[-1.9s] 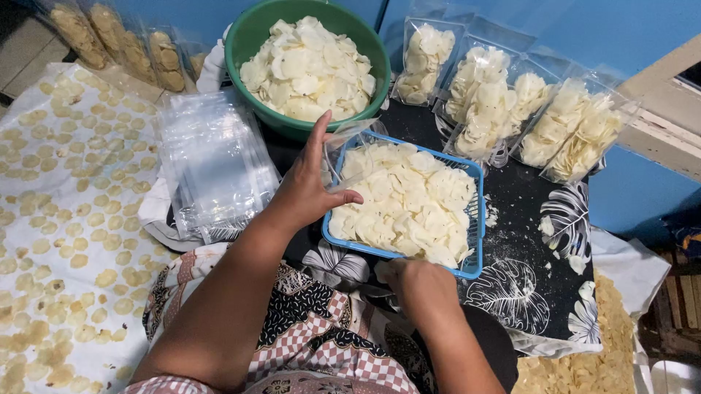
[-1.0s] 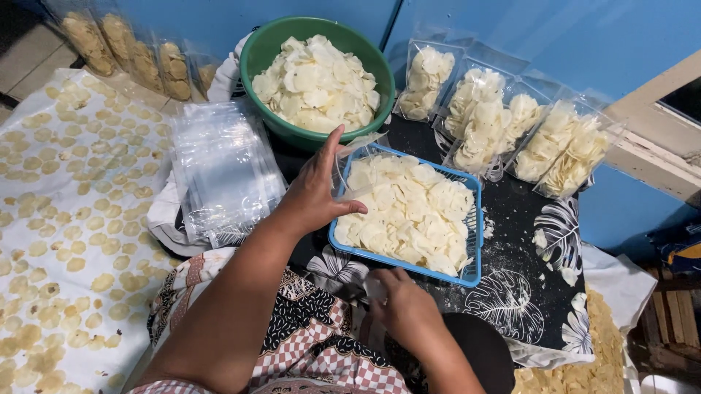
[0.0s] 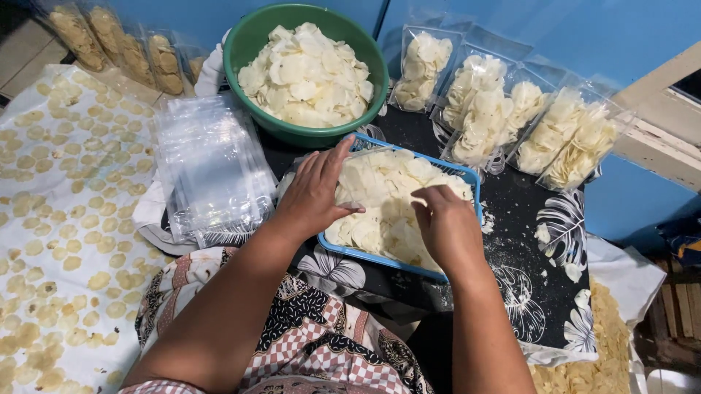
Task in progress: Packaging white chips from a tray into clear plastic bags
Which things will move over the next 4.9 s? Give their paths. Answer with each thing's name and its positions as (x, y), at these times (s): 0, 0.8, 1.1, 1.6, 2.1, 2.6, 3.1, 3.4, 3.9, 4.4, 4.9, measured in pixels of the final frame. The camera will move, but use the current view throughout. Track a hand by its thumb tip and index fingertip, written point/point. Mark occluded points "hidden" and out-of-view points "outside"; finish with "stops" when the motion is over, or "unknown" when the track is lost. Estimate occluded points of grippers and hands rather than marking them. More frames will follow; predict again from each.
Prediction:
clear plastic pouch: (329, 181) (354, 165) (357, 170) (347, 179) (351, 170) (350, 172) (350, 175) (347, 182) stops
white chip: hidden hidden hidden hidden hidden hidden (421, 207) (431, 180) (389, 188) hidden hidden
left hand: (364, 210)/(349, 137) (373, 205)/(357, 121) (374, 220)/(365, 127) (373, 232)/(378, 148) (377, 210)/(368, 138) (376, 222)/(366, 140) (378, 219)/(368, 141) (377, 225)/(375, 148) (375, 231)/(379, 155) (377, 225)/(377, 151) (376, 225)/(375, 151)
right hand: (419, 204)/(413, 196) (412, 221)/(412, 209) (429, 191)/(429, 181) (426, 188)/(442, 182) (431, 195)/(429, 191) (416, 222)/(417, 202) (432, 212)/(432, 208) (446, 186)/(446, 187) (412, 195)/(405, 189) (458, 230)/(452, 220) (437, 248)/(435, 232)

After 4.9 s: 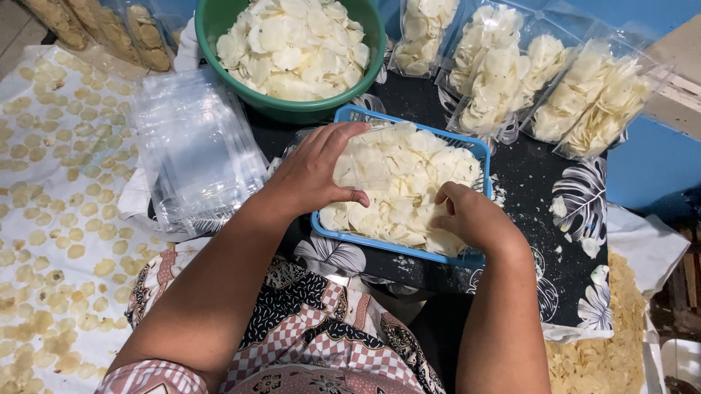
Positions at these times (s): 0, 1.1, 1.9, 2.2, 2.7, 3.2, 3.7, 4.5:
clear plastic pouch: (333, 162) (334, 162) (284, 108) (303, 115) (340, 142) (340, 162) stops
white chip: hidden hidden hidden hidden (416, 191) (397, 171) hidden hidden
left hand: (370, 207)/(365, 124) (368, 215)/(374, 131) (292, 120)/(270, 53) (332, 153)/(295, 76) (358, 195)/(341, 108) (362, 215)/(364, 131) (362, 205)/(359, 121) (364, 209)/(362, 123)
right hand: (441, 227)/(439, 209) (410, 171)/(396, 158) (427, 209)/(417, 197) (431, 201)/(426, 193) (431, 193)/(428, 187) (421, 170)/(415, 161) (422, 184)/(418, 179) (449, 158)/(447, 156)

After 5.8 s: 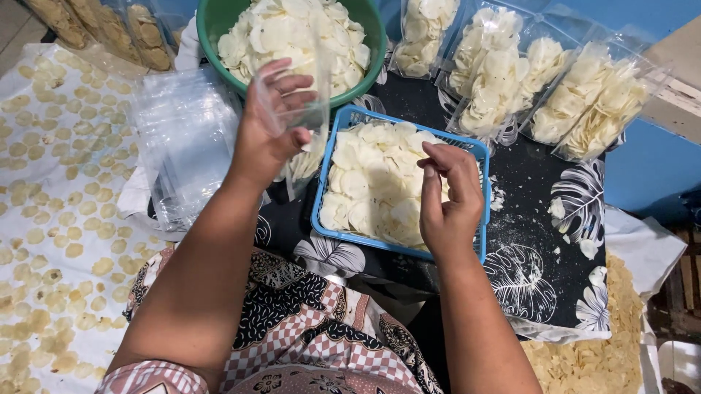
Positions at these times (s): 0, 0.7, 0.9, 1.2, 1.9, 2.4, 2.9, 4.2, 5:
clear plastic pouch: (296, 112) (312, 114) (322, 124) (329, 131) (335, 161) (335, 164) (336, 158) stops
left hand: (311, 140)/(288, 59) (336, 158)/(302, 79) (349, 167)/(320, 88) (347, 180)/(327, 96) (356, 211)/(358, 129) (357, 212)/(364, 131) (361, 203)/(363, 126) (361, 207)/(359, 125) (365, 205)/(357, 119)
right hand: (429, 171)/(424, 149) (419, 210)/(415, 201) (419, 221)/(418, 196) (423, 220)/(420, 202) (419, 170)/(442, 159) (471, 373)/(479, 328) (627, 375)/(631, 360) (457, 167)/(458, 168) (434, 164)/(425, 163)

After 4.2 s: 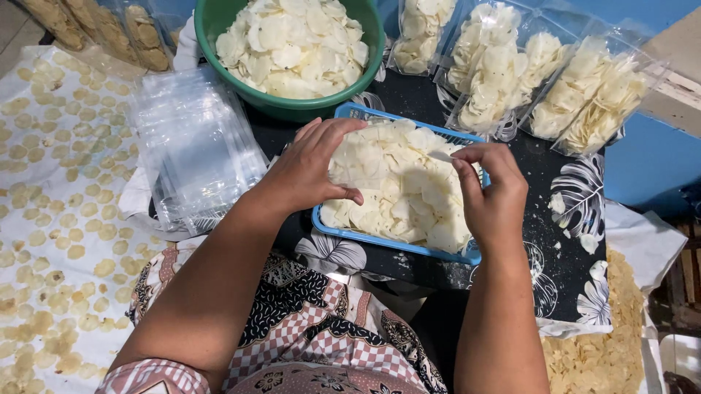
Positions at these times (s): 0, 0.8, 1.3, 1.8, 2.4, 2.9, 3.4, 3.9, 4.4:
clear plastic pouch: (334, 160) (334, 156) (299, 119) (306, 119) (338, 146) (338, 157) (338, 155) (335, 151) (334, 160)
left hand: (363, 206)/(359, 123) (366, 203)/(358, 117) (322, 138)/(291, 70) (325, 145)/(299, 76) (362, 191)/(349, 111) (364, 203)/(358, 120) (366, 201)/(358, 117) (363, 199)/(351, 115) (363, 204)/(357, 124)
right hand: (457, 164)/(458, 165) (435, 162)/(425, 161) (427, 207)/(427, 184) (409, 204)/(428, 179) (419, 191)/(418, 178) (417, 171)/(429, 155) (448, 175)/(447, 167) (437, 197)/(435, 187) (447, 156)/(440, 152)

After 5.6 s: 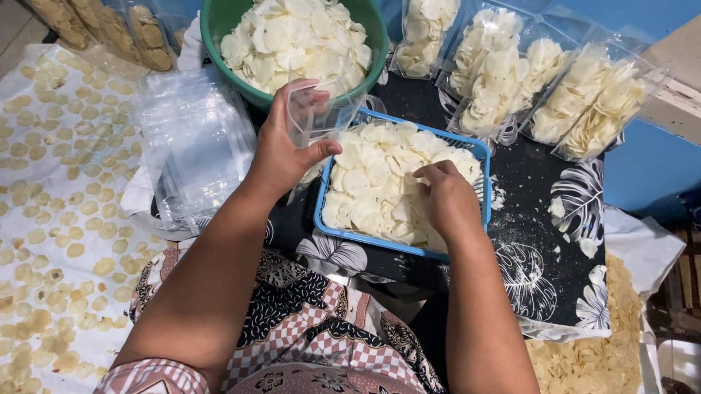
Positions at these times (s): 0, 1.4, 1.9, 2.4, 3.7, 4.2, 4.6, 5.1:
clear plastic pouch: (320, 123) (341, 161) (322, 124) (344, 144) (345, 140) (339, 161) (343, 160) (330, 128)
left hand: (348, 151)/(312, 83) (365, 208)/(365, 126) (342, 159)/(316, 81) (352, 198)/(344, 113) (357, 195)/(344, 113) (362, 209)/(362, 129) (368, 213)/(372, 127) (358, 176)/(328, 87)
right hand: (424, 190)/(418, 178) (441, 166)/(436, 157) (413, 197)/(417, 182) (453, 160)/(453, 145) (426, 214)/(426, 203) (452, 164)/(466, 157) (403, 190)/(391, 180) (434, 196)/(430, 190)

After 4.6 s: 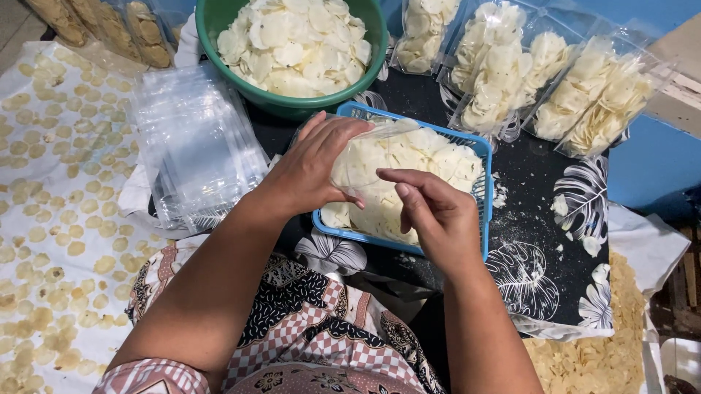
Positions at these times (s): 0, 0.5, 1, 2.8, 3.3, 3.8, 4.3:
clear plastic pouch: (340, 159) (326, 126) (303, 117) (342, 148) (343, 129) (318, 119) (337, 165)
white chip: hidden hidden hidden hidden hidden (449, 155) (382, 165)
left hand: (366, 212)/(369, 124) (355, 175)/(323, 83) (317, 158)/(299, 73) (368, 200)/(356, 112) (361, 188)/(333, 98) (342, 171)/(307, 77) (372, 215)/(374, 122)
right hand: (401, 189)/(389, 179) (433, 194)/(429, 188) (413, 217)/(414, 205) outside (471, 181)/(470, 166) (463, 174)/(461, 165) (416, 171)/(415, 159)

